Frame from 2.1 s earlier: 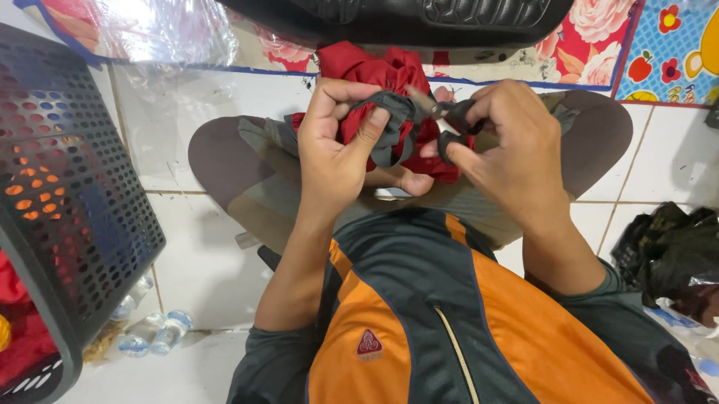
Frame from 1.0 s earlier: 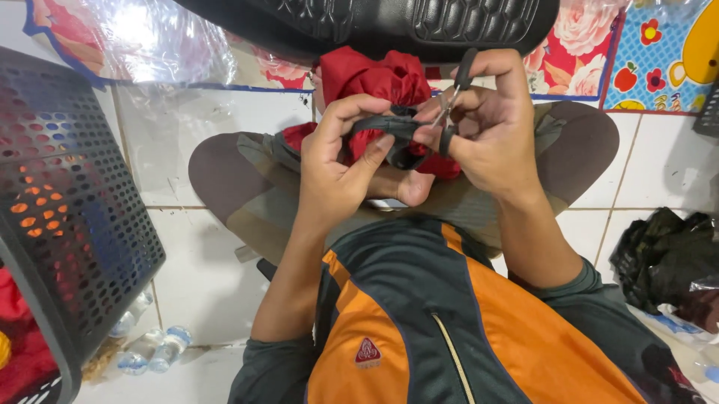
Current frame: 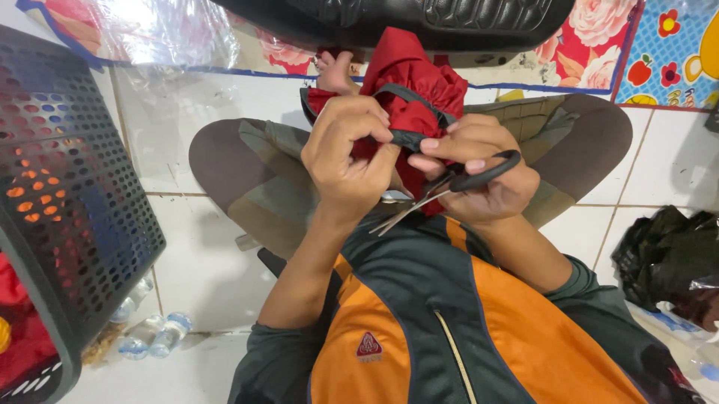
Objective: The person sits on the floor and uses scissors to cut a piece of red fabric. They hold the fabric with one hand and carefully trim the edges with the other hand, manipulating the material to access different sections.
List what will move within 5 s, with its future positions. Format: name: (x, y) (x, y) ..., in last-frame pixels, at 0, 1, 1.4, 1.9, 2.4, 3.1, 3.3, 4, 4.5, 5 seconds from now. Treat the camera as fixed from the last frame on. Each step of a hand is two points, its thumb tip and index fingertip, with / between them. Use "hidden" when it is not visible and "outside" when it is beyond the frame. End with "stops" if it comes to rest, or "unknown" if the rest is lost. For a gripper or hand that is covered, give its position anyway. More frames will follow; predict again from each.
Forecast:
red fabric cover with grey trim: (407, 95) (398, 89) (378, 85) (400, 89) (404, 107) (402, 96) (405, 110) (410, 146) (405, 148) (404, 152)
black-handled scissors: (444, 189) (439, 136) (434, 129) (468, 116) (460, 135) (496, 118) (530, 91) (479, 131) (474, 139) (477, 145)
left hand: (398, 109)/(391, 135) (390, 133)/(369, 130) (392, 131)/(377, 133) (409, 134)/(394, 106) (432, 145)/(421, 107) (432, 134)/(434, 108) (411, 123)/(416, 95) (409, 144)/(415, 127) (413, 154)/(423, 136) (408, 149)/(419, 132)
right hand: (419, 161)/(463, 159) (435, 153)/(487, 113) (427, 150)/(473, 112) (442, 141)/(489, 100) (450, 144)/(495, 117) (473, 143)/(519, 98) (509, 128)/(560, 80) (469, 150)/(525, 118) (467, 158)/(520, 121) (471, 172)/(516, 130)

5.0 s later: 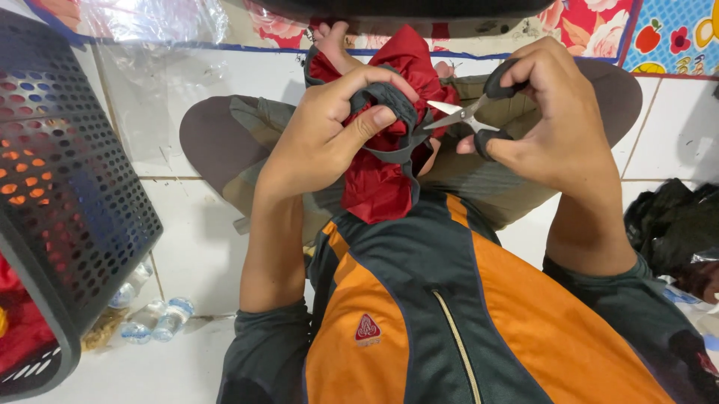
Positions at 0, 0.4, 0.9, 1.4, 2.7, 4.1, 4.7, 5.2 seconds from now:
red fabric cover with grey trim: (391, 118) (387, 119) (383, 126) (378, 136) (382, 143) (377, 132) (383, 149) (373, 142)
black-handled scissors: (472, 112) (458, 123) (457, 124) (458, 125) (415, 177) (441, 147) (436, 156) (436, 235)
left hand: (395, 115)/(407, 95) (393, 117)/(405, 98) (392, 126)/(405, 105) (389, 132)/(405, 111) (395, 132)/(411, 126) (390, 149)/(400, 130) (390, 163)/(400, 159) (381, 132)/(386, 128)
right hand: (466, 142)/(514, 93) (464, 146)/(497, 98) (463, 142)/(499, 97) (467, 140)/(501, 93) (421, 183)/(440, 141) (464, 156)/(478, 122) (447, 158)/(477, 116) (443, 254)/(446, 197)

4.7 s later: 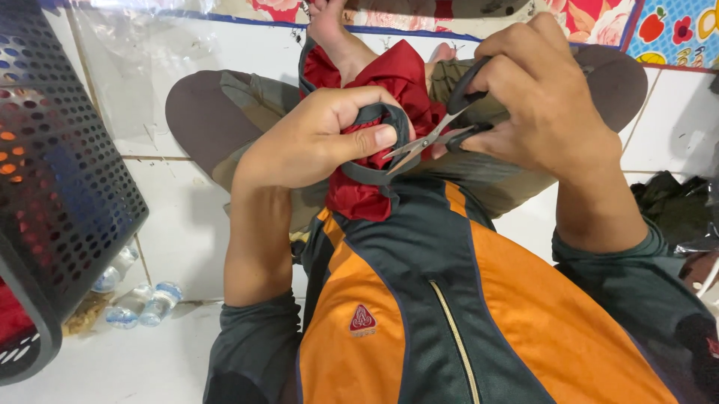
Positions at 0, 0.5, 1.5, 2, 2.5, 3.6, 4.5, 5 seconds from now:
red fabric cover with grey trim: (382, 123) (371, 116) (389, 100) (375, 103) (364, 102) (349, 86) (379, 66) (398, 80)
black-handled scissors: (436, 135) (434, 217) (454, 112) (442, 125) (431, 116) (431, 105) (481, 125) (513, 131)
left hand: (389, 139)/(400, 134) (379, 105)/(385, 102) (390, 118)/(394, 107) (390, 132)/(395, 113) (379, 119)/(383, 100) (378, 109)/(369, 101) (404, 113)/(409, 90) (441, 131)/(453, 108)
right hand: (448, 137)/(481, 92) (441, 237)/(446, 177) (467, 128)/(499, 93) (440, 153)/(480, 113) (442, 128)/(464, 109) (441, 106)/(459, 100) (424, 115)/(491, 89) (462, 123)/(530, 104)

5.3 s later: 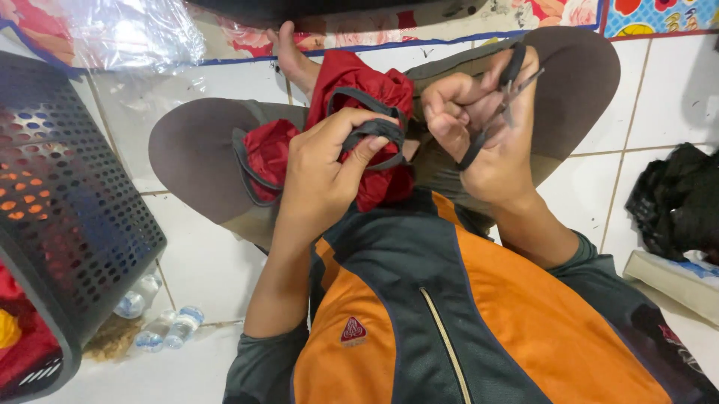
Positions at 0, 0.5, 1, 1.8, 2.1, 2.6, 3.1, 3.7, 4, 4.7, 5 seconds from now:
red fabric cover with grey trim: (354, 112) (433, 36) (393, 34) (345, 11) (334, 20) (368, 28) (339, 27) (345, 33) (334, 29) (337, 34) (340, 34)
black-handled scissors: (500, 107) (511, 110) (528, 29) (467, 85) (460, 91) (510, 57) (452, 89) (466, 82) (442, 98) (487, 57) (449, 90)
left hand: (381, 142)/(386, 121) (437, 93)/(443, 66) (411, 73)/(416, 46) (393, 84)/(390, 53) (400, 79)/(399, 62) (392, 91)/(394, 51) (392, 97)/(393, 55) (380, 91)/(380, 60) (385, 97)/(379, 68) (372, 88)/(374, 58) (375, 95)/(376, 63)
right hand: (437, 114)/(486, 85) (466, 80)/(539, 72) (463, 45)/(530, 6) (414, 72)/(484, 44) (423, 66)/(480, 60) (441, 66)/(508, 30) (412, 95)/(469, 60) (399, 89)/(474, 48) (403, 83)/(461, 70) (419, 89)/(490, 40) (401, 91)/(460, 58)

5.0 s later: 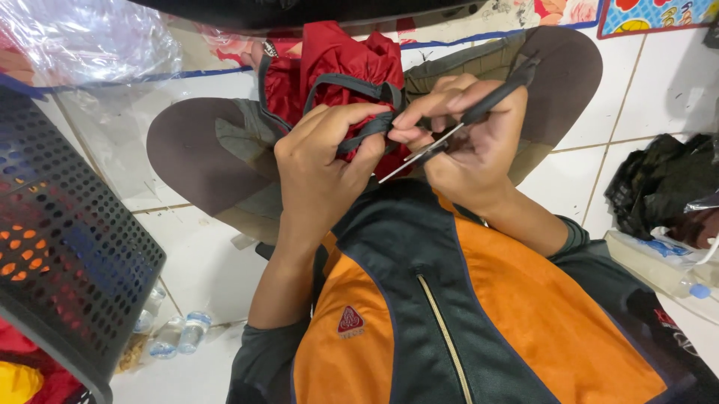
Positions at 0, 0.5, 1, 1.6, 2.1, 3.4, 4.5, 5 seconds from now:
red fabric cover with grey trim: (339, 79) (325, 75) (329, 80) (333, 79) (320, 82) (329, 82) (326, 88) (357, 100)
black-handled scissors: (449, 132) (443, 134) (482, 87) (437, 139) (424, 131) (423, 111) (433, 93) (472, 77)
left hand: (376, 135)/(377, 107) (381, 135)/(383, 109) (364, 134)/(375, 110) (375, 136)/(375, 109) (384, 141)/(381, 105) (367, 141)/(370, 113) (363, 137)/(366, 113) (362, 125)/(349, 74)
right hand: (401, 128)/(461, 107) (406, 123)/(451, 114) (424, 97)/(479, 70) (404, 128)/(448, 109) (424, 145)/(444, 109) (405, 127)/(433, 86) (391, 120)/(425, 80) (417, 93)/(469, 54)

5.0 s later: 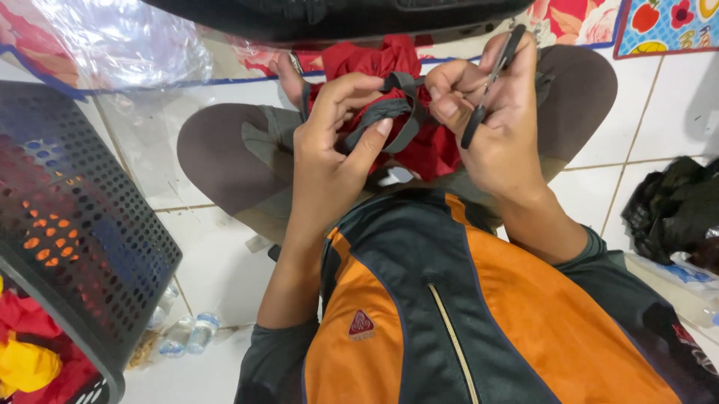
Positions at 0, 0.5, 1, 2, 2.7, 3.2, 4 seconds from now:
red fabric cover with grey trim: (382, 107) (367, 65) (385, 101) (374, 48) (342, 36) (389, 65) (389, 128)
black-handled scissors: (490, 88) (455, 90) (481, 63) (435, 99) (416, 100) (462, 36) (460, 38)
left hand: (385, 131)/(376, 83) (398, 109)/(391, 91) (377, 110)/(396, 103) (382, 133)/(381, 81) (361, 109)/(366, 68) (384, 113)/(377, 87) (370, 118)/(375, 93)
right hand: (438, 102)/(488, 67) (422, 120)/(460, 65) (441, 88)/(491, 40) (426, 90)/(456, 66) (433, 125)/(454, 70) (407, 86)/(463, 14) (406, 82)/(438, 10)

